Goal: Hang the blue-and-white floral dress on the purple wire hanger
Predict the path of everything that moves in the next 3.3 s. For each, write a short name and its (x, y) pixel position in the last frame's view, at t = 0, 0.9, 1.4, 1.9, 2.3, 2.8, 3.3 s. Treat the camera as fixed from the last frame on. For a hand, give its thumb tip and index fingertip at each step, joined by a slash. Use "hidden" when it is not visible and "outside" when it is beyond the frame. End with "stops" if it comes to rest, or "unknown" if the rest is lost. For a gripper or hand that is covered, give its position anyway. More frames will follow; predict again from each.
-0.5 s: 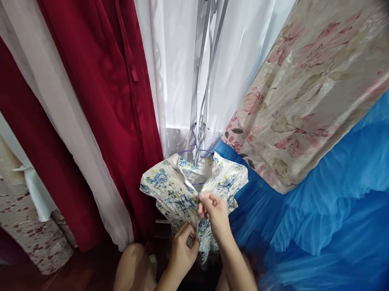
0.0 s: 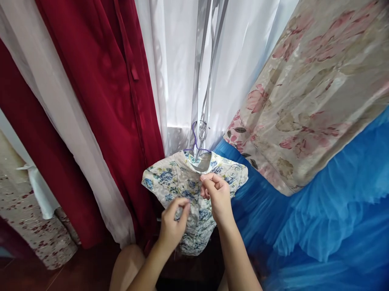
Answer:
blue-and-white floral dress: (194, 198) (196, 199) (204, 245) (234, 255) (229, 217) (207, 213) (188, 205)
purple wire hanger: (196, 149) (196, 149) (196, 149) (196, 149) (196, 149) (188, 161) (189, 151)
right hand: (202, 177)/(202, 183) (193, 200)/(196, 209) (199, 227)/(197, 224) (247, 236)/(254, 238) (246, 162)/(246, 160) (227, 164)/(218, 163) (223, 167)/(220, 166)

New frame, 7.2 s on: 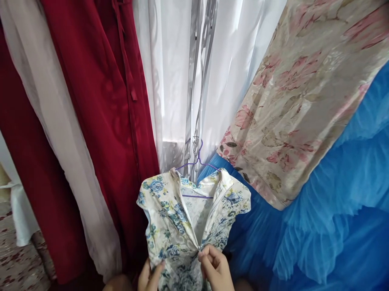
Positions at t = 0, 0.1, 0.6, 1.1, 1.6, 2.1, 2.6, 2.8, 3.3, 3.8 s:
blue-and-white floral dress: (191, 229) (193, 231) (195, 222) (195, 222) (194, 222) (193, 223) (192, 223) (193, 224) (198, 227) (194, 218)
right hand: (200, 248)/(203, 263) (199, 251)/(203, 267) (196, 257)/(201, 269) (204, 250)/(199, 266) (202, 246)/(199, 263) (201, 227)/(198, 242) (202, 195)/(199, 205) (208, 179)/(205, 187) (209, 190)/(207, 196) (200, 193)/(206, 204)

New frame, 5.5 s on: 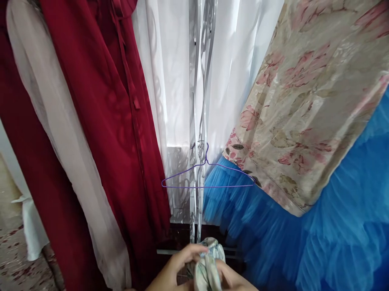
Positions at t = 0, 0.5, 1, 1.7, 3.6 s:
blue-and-white floral dress: (207, 267) (226, 274) (190, 231) (192, 251) (206, 234)
purple wire hanger: (207, 174) (207, 174) (206, 179) (216, 190) (204, 170)
left hand: (201, 282)/(204, 255) (175, 267)/(171, 263) (158, 195)/(159, 196) (174, 184)/(176, 184) (154, 189)/(156, 188)

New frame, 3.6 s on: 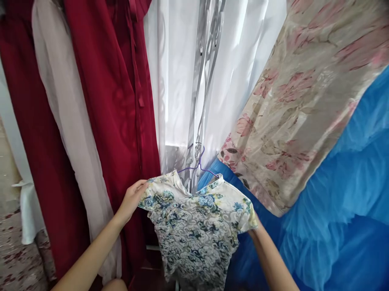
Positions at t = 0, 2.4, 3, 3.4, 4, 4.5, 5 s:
blue-and-white floral dress: (196, 226) (172, 223) (179, 223) (179, 221) (182, 224) (178, 211) (193, 225)
purple wire hanger: (198, 169) (189, 172) stops
left hand: (151, 184)/(152, 183) (153, 258)/(170, 247) (169, 263)/(165, 252) (180, 266)/(180, 275) (178, 226)/(177, 220) (162, 171)/(164, 171) (153, 221)/(153, 219)
right hand: (244, 194)/(235, 197) (187, 251)/(187, 260) (181, 261)/(182, 281) (183, 225)/(182, 237) (189, 189)/(187, 196) (184, 204)/(183, 212) (201, 220)/(199, 225)

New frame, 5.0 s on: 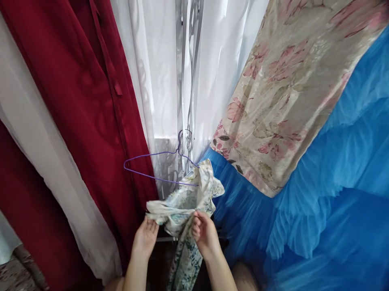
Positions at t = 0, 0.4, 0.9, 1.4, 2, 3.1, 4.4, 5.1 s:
blue-and-white floral dress: (190, 217) (200, 255) (221, 263) (230, 243) (188, 222) (185, 212) (159, 248) (193, 223)
purple wire hanger: (173, 164) (173, 164) (173, 164) (173, 164) (175, 166) (181, 159) (175, 189) (187, 164)
left hand: (149, 218)/(148, 217) (192, 217)/(195, 218) (209, 234)/(215, 237) (194, 237)/(187, 245) (152, 211)/(152, 212) (145, 163)/(152, 156) (197, 177)/(202, 183) (164, 234)/(161, 229)
right hand: (198, 211)/(196, 216) (211, 221)/(207, 230) (219, 260)/(210, 250) (251, 206)/(249, 202) (205, 170)/(202, 168) (206, 170)/(203, 173) (227, 205)/(222, 212) (242, 187)/(236, 184)

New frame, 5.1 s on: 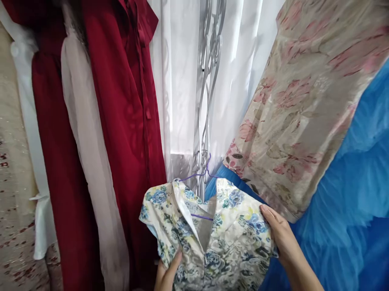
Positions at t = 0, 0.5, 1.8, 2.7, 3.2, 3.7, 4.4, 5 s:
blue-and-white floral dress: (210, 241) (199, 236) (206, 235) (210, 229) (215, 236) (214, 225) (219, 243) (243, 254)
purple wire hanger: (205, 179) (214, 184) stops
right hand: (259, 206)/(253, 203) (208, 265)/(205, 281) (210, 277)/outside (221, 190)/(220, 196) (221, 197)/(218, 207) (214, 213)/(218, 222) (239, 243)/(236, 251) (240, 253)/(221, 250)

